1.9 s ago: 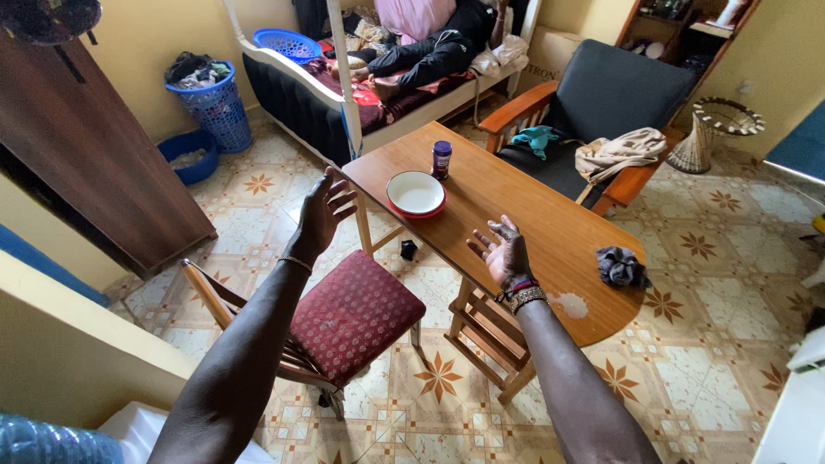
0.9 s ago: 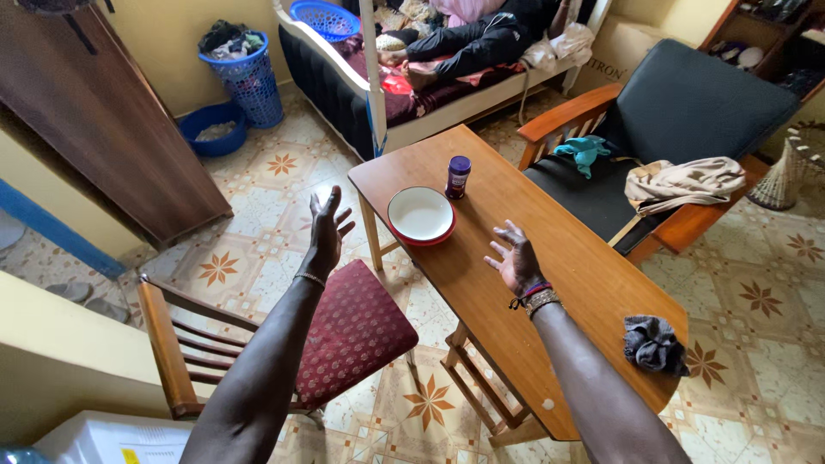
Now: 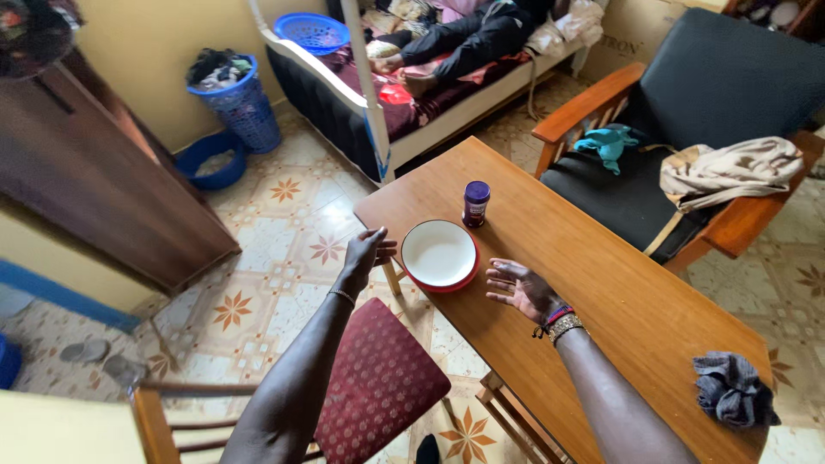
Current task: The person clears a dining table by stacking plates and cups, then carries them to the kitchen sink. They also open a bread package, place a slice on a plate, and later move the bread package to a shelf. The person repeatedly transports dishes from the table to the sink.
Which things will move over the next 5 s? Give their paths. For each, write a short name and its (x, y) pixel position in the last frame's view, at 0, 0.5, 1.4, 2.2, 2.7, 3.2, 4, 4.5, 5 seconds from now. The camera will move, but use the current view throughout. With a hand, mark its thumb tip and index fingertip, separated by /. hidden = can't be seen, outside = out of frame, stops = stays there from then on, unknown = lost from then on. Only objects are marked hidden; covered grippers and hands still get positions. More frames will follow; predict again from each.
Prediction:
white enamel bowl with dark rim: (438, 253) (438, 253) (426, 248) (397, 244) (380, 247) (346, 270) outside outside outside
red plastic bowl: (442, 264) (442, 264) (433, 265) (440, 268) (451, 258) (453, 250) (222, 409) outside outside
left hand: (383, 229)/(386, 233) (383, 226)/(386, 232) (402, 231)/(399, 236) (368, 233)/(370, 238) (342, 253)/(350, 256) (290, 282)/(302, 285) outside outside unknown
right hand: (501, 263)/(491, 260) (477, 250)/(473, 253) (474, 251)/(468, 256) (463, 272)/(466, 265) (485, 260)/(483, 254) (493, 233)/(484, 229) (262, 347)/(233, 364) outside outside

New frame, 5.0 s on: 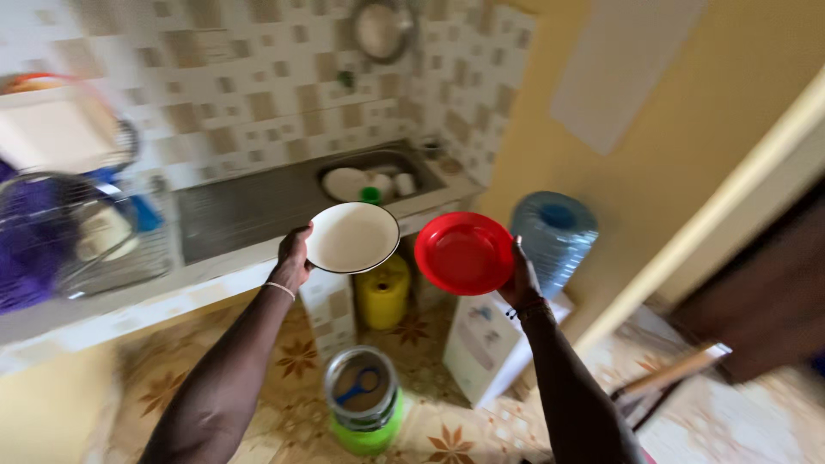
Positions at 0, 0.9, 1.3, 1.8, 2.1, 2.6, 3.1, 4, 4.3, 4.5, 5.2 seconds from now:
white enamel bowl with dark rim: (352, 237) (316, 208) (313, 180) (314, 171) (321, 173) (329, 168) (326, 170) (298, 167) hidden hidden hidden
red plastic bowl: (465, 254) (414, 220) (391, 197) (390, 181) (385, 174) (385, 174) (385, 174) (385, 174) (385, 174) hidden hidden
left hand: (309, 224)/(310, 227) (284, 202)/(286, 209) (294, 176)/(296, 181) (301, 169)/(293, 172) (312, 170)/(302, 170) (320, 161)/(324, 169) (325, 167)/(327, 165) (470, 193)/(499, 220) (554, 253)/(585, 294) (637, 292)/(679, 346) outside
right hand: (518, 239)/(490, 235) (432, 214)/(432, 214) (393, 191)/(403, 194) (382, 181)/(392, 184) (384, 175)/(382, 179) (410, 187)/(408, 195) (457, 219)/(451, 225) (576, 382)/(559, 358) outside outside outside

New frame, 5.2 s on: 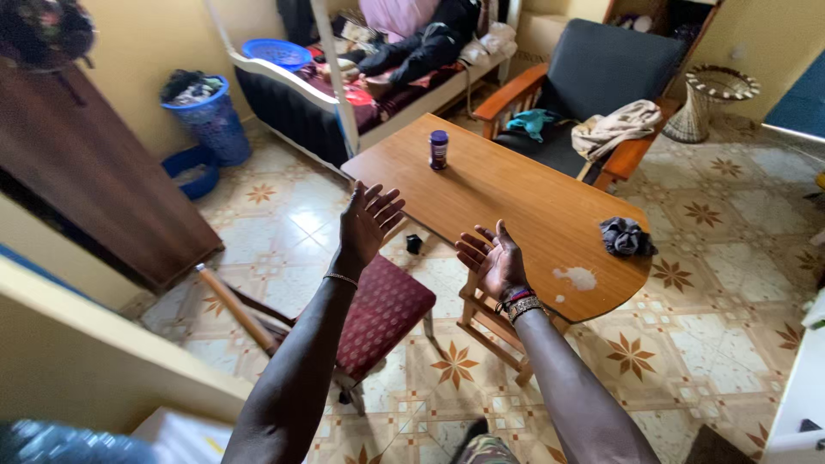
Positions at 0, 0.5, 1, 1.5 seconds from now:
left hand: (356, 184)/(382, 185) (404, 151)/(419, 160) (418, 129)/(423, 138) (444, 148)/(427, 139)
right hand: (503, 222)/(477, 229) (532, 172)/(507, 183) (532, 144)/(512, 156) (522, 127)/(506, 140)

